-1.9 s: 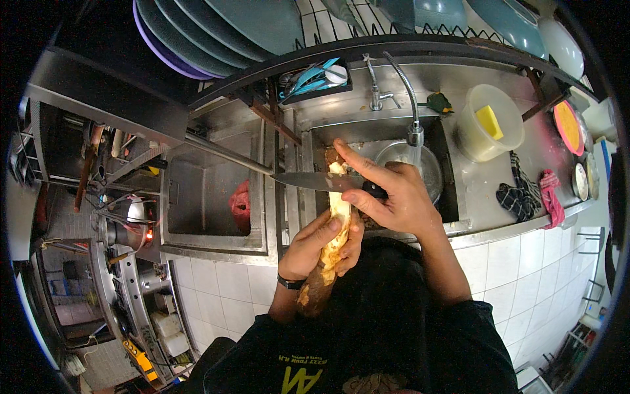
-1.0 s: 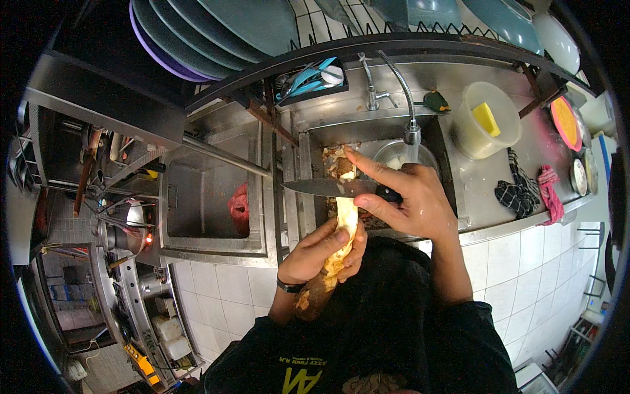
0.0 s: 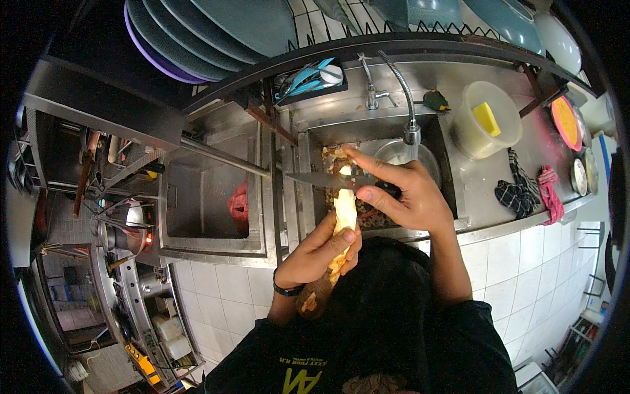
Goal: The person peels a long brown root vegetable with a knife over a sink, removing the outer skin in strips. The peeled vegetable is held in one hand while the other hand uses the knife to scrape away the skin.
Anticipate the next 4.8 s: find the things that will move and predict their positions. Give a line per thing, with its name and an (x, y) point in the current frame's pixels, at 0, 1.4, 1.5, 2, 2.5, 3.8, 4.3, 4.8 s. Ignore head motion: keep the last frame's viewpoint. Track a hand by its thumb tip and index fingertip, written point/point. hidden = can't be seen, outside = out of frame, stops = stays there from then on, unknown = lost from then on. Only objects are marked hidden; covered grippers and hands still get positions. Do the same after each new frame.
long brown root vegetable: (342, 239) (325, 245) (326, 242) (316, 249) (318, 250) (323, 260) (320, 255) (322, 252)
black-handled kitchen knife: (345, 182) (366, 210) (369, 213) (381, 228) (379, 225) (386, 228) (397, 243) (388, 222)
left hand: (349, 232)/(359, 229) (353, 246)/(361, 219) (350, 251)/(351, 224) (333, 275)/(339, 242) (330, 275)/(334, 242) (333, 282)/(351, 259) (323, 276)/(347, 253) (332, 270)/(347, 254)
right hand: (359, 195)/(350, 155) (384, 218)/(358, 176) (390, 220)/(362, 181) (404, 240)/(378, 208) (400, 232)/(383, 206) (415, 243)/(396, 206) (417, 257)/(395, 207) (410, 239)/(395, 203)

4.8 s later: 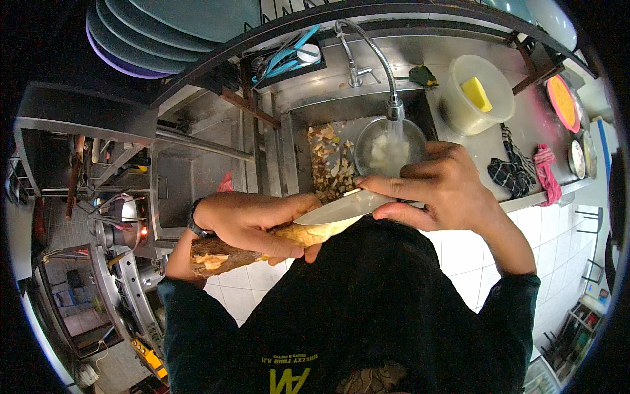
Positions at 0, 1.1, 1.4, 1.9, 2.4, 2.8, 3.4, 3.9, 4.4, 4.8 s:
long brown root vegetable: (291, 236) (290, 235) (290, 237) (294, 232) (314, 209) (315, 215) (313, 220) (312, 210) (300, 225) (298, 223)
black-handled kitchen knife: (360, 203) (365, 216) (369, 216) (365, 206) (356, 150) (382, 141) (349, 161) (324, 136) (299, 164) (290, 161)
left hand: (301, 255)/(319, 237) (296, 261)/(318, 236) (307, 260)/(318, 235) (311, 255)/(325, 227) (331, 228)/(339, 193) (336, 230)/(339, 194) (331, 235)/(332, 204) (329, 219)/(321, 195) (315, 233)/(306, 211) (312, 230)/(303, 210)
right hand: (385, 221)/(367, 182) (390, 226)/(369, 190) (393, 228)/(367, 193) (388, 219)/(365, 179) (381, 166)/(372, 131) (397, 165)/(390, 114) (365, 180)/(362, 134) (331, 154)/(333, 124) (310, 170)/(298, 129) (301, 175)/(300, 142)

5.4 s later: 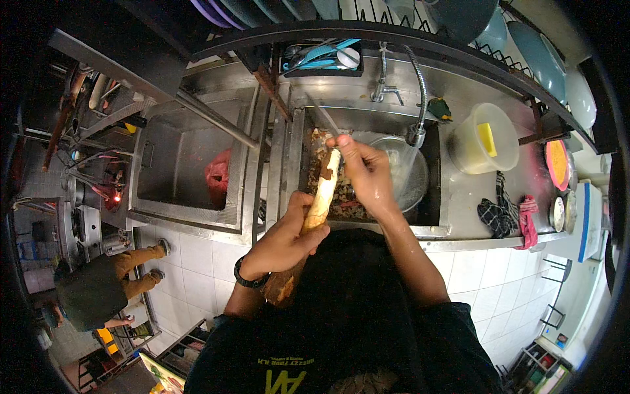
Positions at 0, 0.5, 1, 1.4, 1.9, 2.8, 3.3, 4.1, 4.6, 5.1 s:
long brown root vegetable: (315, 219) (303, 233) (299, 237) (303, 225) (305, 222) (310, 212) (294, 210) (283, 219) (287, 219) (291, 219)
black-handled kitchen knife: (335, 131) (340, 192) (338, 204) (330, 196) (384, 159) (327, 156) (329, 138) (304, 176) (308, 176) (315, 174)
left hand: (327, 228)/(316, 208) (317, 250)/(316, 223) (310, 254)/(328, 217) (319, 241)/(328, 211) (310, 238)/(321, 201) (323, 225)/(316, 170) (307, 222)/(300, 174) (294, 232)/(287, 187) (296, 233)/(292, 190) (301, 232)/(295, 191)
right hand: (340, 143)/(330, 146) (348, 203)/(335, 151) (362, 204)/(352, 183) (356, 203)/(352, 179) (367, 186)/(378, 127) (332, 175)/(339, 139) (341, 151)/(336, 123) (310, 189)/(305, 145) (317, 189)/(314, 145) (322, 188)/(320, 147)

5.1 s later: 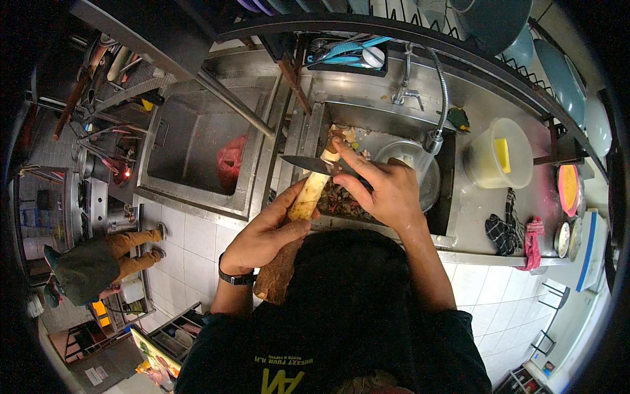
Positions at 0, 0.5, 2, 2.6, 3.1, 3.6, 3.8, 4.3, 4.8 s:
long brown root vegetable: (300, 211) (307, 213) (309, 204) (305, 201) (296, 200) (281, 211) (283, 212) (288, 216) (295, 221)
black-handled kitchen knife: (330, 168) (334, 150) (334, 134) (324, 123) (306, 134) (317, 148) (313, 164) (331, 183) (346, 197)
left hand: (310, 226)/(308, 184) (315, 227)/(314, 186) (320, 217)/(314, 169) (319, 208)/(312, 166) (306, 206)/(301, 173) (287, 224)/(283, 189) (291, 228)/(290, 191) (297, 240)/(294, 194) (307, 245)/(310, 194)
right hand: (336, 183)/(339, 142) (338, 166)/(343, 140) (340, 151)/(344, 134) (329, 136)/(336, 122) (311, 145)/(317, 131) (323, 155)/(327, 131) (319, 171)/(329, 123) (342, 194)/(337, 159) (358, 209)/(350, 163)

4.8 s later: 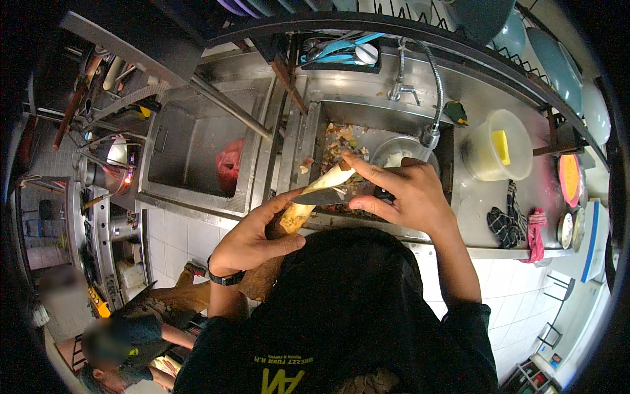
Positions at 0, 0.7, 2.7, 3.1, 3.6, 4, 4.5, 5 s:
long brown root vegetable: (292, 221) (299, 219) (297, 201) (297, 201) (300, 206) (293, 205) (295, 208) (298, 206)
black-handled kitchen knife: (342, 195) (339, 184) (319, 146) (326, 160) (322, 151) (347, 151) (318, 162) (323, 143)
left hand: (305, 244)/(307, 194) (312, 243)/(308, 194) (311, 204)/(300, 165) (314, 210)/(299, 172) (318, 213)/(304, 174) (307, 212)/(297, 176) (301, 215)/(302, 180) (309, 211)/(305, 180)
right hand: (353, 206)/(344, 161) (352, 199)/(347, 161) (326, 166)/(333, 138) (332, 177)/(345, 121) (326, 167)/(337, 132) (344, 164)/(351, 123) (324, 178)/(340, 128) (325, 159)/(338, 130)

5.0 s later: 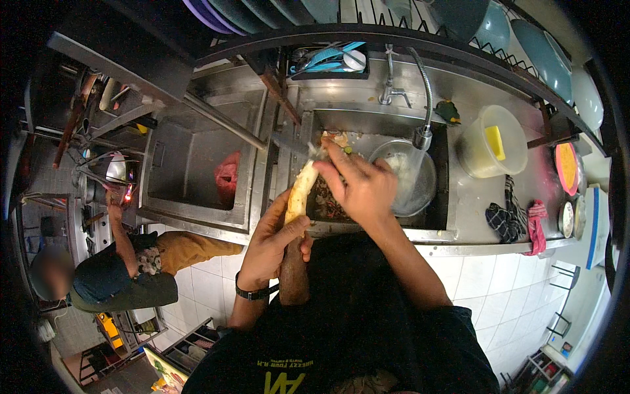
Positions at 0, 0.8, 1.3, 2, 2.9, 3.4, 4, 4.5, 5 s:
black-handled kitchen knife: (315, 153) (313, 167) (315, 153) (334, 153) (324, 138) (321, 158) (326, 157) (318, 152) (338, 140)
left hand: (305, 219)/(301, 190) (295, 226)/(296, 192) (300, 223)/(304, 189) (305, 221)/(297, 189) (319, 226)/(301, 189) (312, 223)/(293, 187) (318, 223)/(302, 186) stops
right hand: (318, 168)/(329, 139) (323, 185)/(330, 140) (319, 172)/(331, 138) (333, 161)/(335, 140) (329, 152)/(333, 142) (329, 173)/(330, 146) (335, 168)/(337, 141) (325, 168)/(334, 146) (350, 146)/(346, 179)

